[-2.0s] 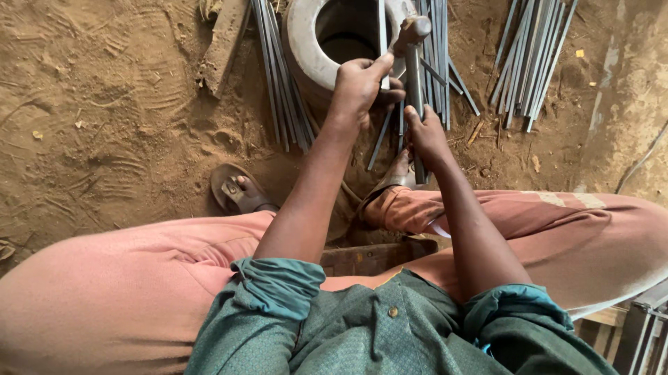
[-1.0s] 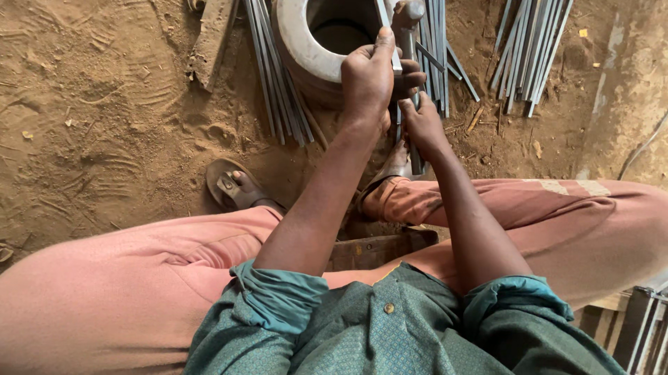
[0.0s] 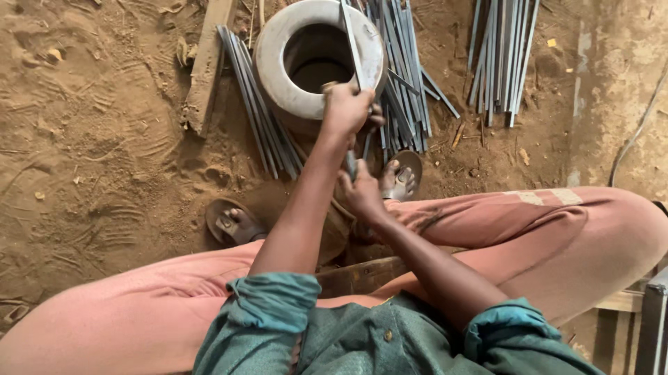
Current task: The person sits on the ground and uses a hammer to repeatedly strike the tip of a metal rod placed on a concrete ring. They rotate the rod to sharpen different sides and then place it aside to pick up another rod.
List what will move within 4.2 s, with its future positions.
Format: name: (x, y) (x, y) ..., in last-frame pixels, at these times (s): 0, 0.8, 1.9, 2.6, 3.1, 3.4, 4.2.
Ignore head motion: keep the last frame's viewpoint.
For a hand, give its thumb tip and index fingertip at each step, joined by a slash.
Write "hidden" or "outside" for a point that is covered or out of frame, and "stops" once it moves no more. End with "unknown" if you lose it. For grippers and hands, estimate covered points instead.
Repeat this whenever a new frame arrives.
metal-handled hammer: (352, 162) (345, 133) (356, 142) (338, 117) (341, 105) (342, 97) (342, 117)
square metal rod: hidden hidden (255, 100) (297, 95) (327, 86) (326, 79) (315, 84)
left hand: (373, 86)/(374, 98) (243, 113)/(241, 121) (265, 134)/(265, 136) (308, 118)/(315, 125) (331, 105)/(338, 109) (324, 94)/(335, 94) (317, 110)/(325, 113)
right hand: (342, 173)/(355, 168) (344, 161)/(348, 167) (344, 165)/(351, 174) (324, 135)/(319, 145) (336, 131)/(330, 141) stops

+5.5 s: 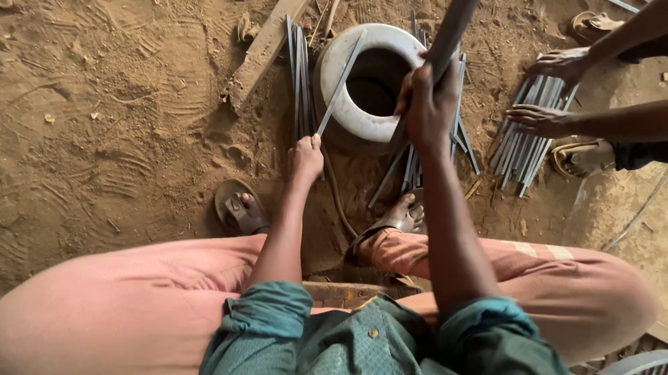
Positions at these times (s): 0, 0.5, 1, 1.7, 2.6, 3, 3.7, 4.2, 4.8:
metal-handled hammer: (441, 47) (441, 35) (411, 50) (430, 96) (414, 55) (499, 14) (522, 5) (399, 48) (435, 91)
square metal rod: (336, 94) (334, 97) (327, 101) (333, 104) (322, 96) (320, 102) (327, 100) (324, 101) (344, 101)
left hand: (317, 134)/(316, 145) (316, 137)/(314, 147) (311, 140)/(309, 149) (324, 125)/(331, 142) (304, 123)/(303, 132) (301, 137)/(300, 147) (310, 138)/(309, 153) (307, 143)/(304, 150) (338, 115)/(355, 130)
right hand: (426, 67)/(422, 61) (434, 44)/(425, 57) (399, 63)/(397, 77) (418, 106)/(418, 117) (398, 75)/(398, 82) (478, 3)/outside (504, 4)/outside (390, 73)/(399, 80) (414, 105)/(418, 108)

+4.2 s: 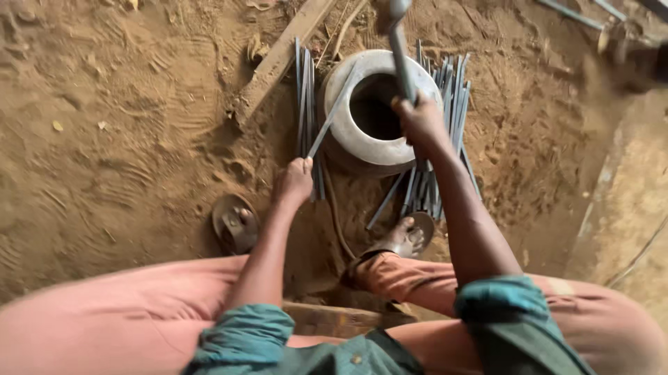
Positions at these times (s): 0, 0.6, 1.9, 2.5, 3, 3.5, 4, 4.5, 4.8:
metal-handled hammer: (404, 73) (438, 115) (425, 129) (420, 144) (418, 159) (430, 166) (435, 165) (517, 167) (498, 171)
square metal rod: (329, 120) (348, 121) (372, 101) (364, 116) (361, 116) (370, 107) (369, 114) (388, 112) (382, 118)
left hand: (309, 160)/(307, 167) (342, 135)/(358, 150) (372, 119)/(378, 123) (361, 148)/(361, 161) (361, 178)/(347, 186) (365, 174)/(357, 182) (347, 168)/(339, 185) (382, 130)/(391, 100) (364, 71)/(379, 53)
right hand: (394, 97)/(403, 104) (418, 128)/(421, 131) (409, 143)/(414, 147) (405, 157)/(407, 164) (406, 169)/(402, 175) (425, 175)/(410, 176) (437, 166)/(418, 171) (510, 183)/(493, 173) (493, 186)/(478, 175)

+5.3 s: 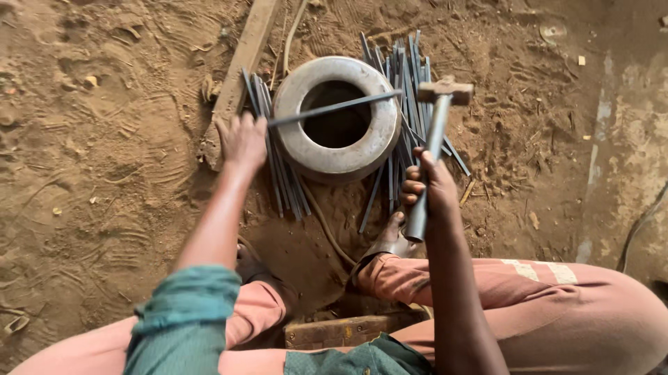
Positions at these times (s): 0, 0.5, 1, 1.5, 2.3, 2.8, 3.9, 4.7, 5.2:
metal-handled hammer: (435, 141) (398, 147) (408, 142) (406, 141) (416, 112) (391, 111) (409, 140) (422, 113) (397, 105)
square metal rod: (329, 108) (347, 136) (353, 131) (352, 109) (350, 100) (351, 98) (352, 102) (350, 118) (347, 108)
left hand: (257, 130)/(261, 126) (347, 190)/(346, 184) (355, 174)/(365, 183) (359, 138)/(377, 146) (363, 155)/(360, 168) (354, 153)/(361, 174) (347, 136)/(365, 144) (352, 170)/(354, 179) (350, 157)/(355, 172)
right hand: (429, 155)/(419, 153) (394, 153)/(382, 155) (408, 151)/(394, 153) (406, 149)/(393, 153) (401, 149)/(403, 138) (381, 136)/(393, 130) (403, 161)/(411, 156) (407, 139)/(407, 147) (388, 129)/(400, 119)

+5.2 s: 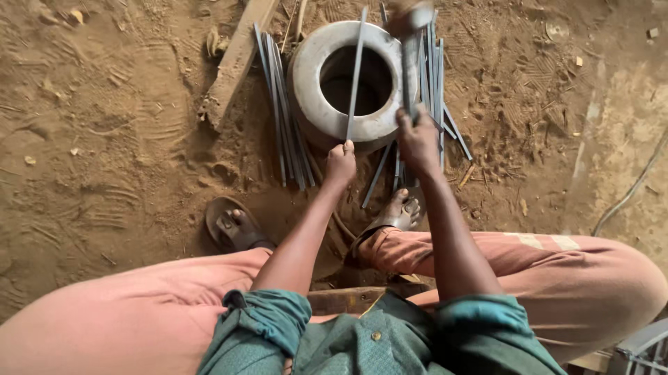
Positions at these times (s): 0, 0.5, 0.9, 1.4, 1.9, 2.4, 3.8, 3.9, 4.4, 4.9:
metal-handled hammer: (410, 83) (406, 123) (410, 127) (410, 124) (411, 126) (411, 127) (410, 127) (410, 126) (482, 109) (445, 115)
square metal rod: (355, 83) (358, 80) (365, 75) (368, 71) (372, 69) (375, 70) (348, 90) (343, 93) (385, 114) (384, 88)
left hand: (352, 134)/(354, 151) (357, 102)/(375, 113) (363, 97)/(383, 102) (368, 91)/(388, 97) (371, 80)/(388, 93) (374, 83)/(393, 93) (346, 135)/(348, 146) (337, 142)/(338, 155) (366, 107)/(367, 84) (353, 170)/(346, 138)
right hand: (399, 107)/(410, 99) (402, 145)/(412, 143) (402, 146)/(404, 154) (401, 146)/(405, 155) (401, 147)/(405, 155) (401, 147)/(405, 156) (399, 145)/(400, 154) (400, 145)/(400, 155) (478, 124)/(460, 131) (442, 129)/(429, 138)

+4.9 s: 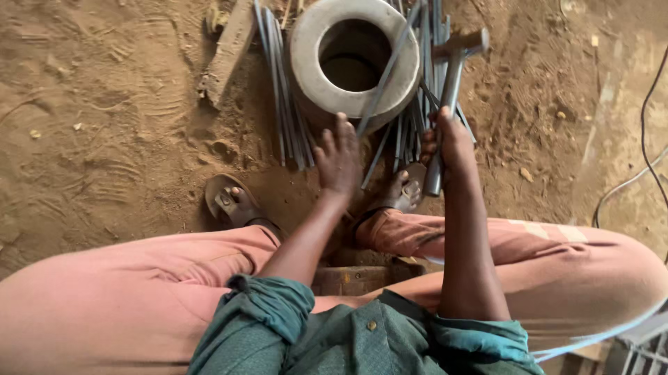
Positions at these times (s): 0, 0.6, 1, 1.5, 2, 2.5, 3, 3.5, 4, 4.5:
metal-handled hammer: (449, 96) (433, 107) (436, 116) (415, 103) (421, 98) (418, 98) (409, 103) stops
square metal rod: (388, 69) (388, 71) (381, 62) (373, 59) (379, 48) stops
left hand: (355, 153)/(349, 120) (410, 111)/(410, 114) (398, 93)/(403, 99) (377, 75)/(390, 93) (377, 58)/(397, 73) (386, 59)/(398, 74) (378, 69)/(405, 75) (376, 71)/(394, 70) (371, 70)/(390, 71) (376, 65)/(394, 69)
right hand: (445, 110)/(432, 120) (427, 118)/(417, 126) (432, 117)/(421, 128) (408, 114)/(402, 123) (412, 109)/(408, 118) (408, 111)/(404, 120) (398, 121)/(399, 125) stops

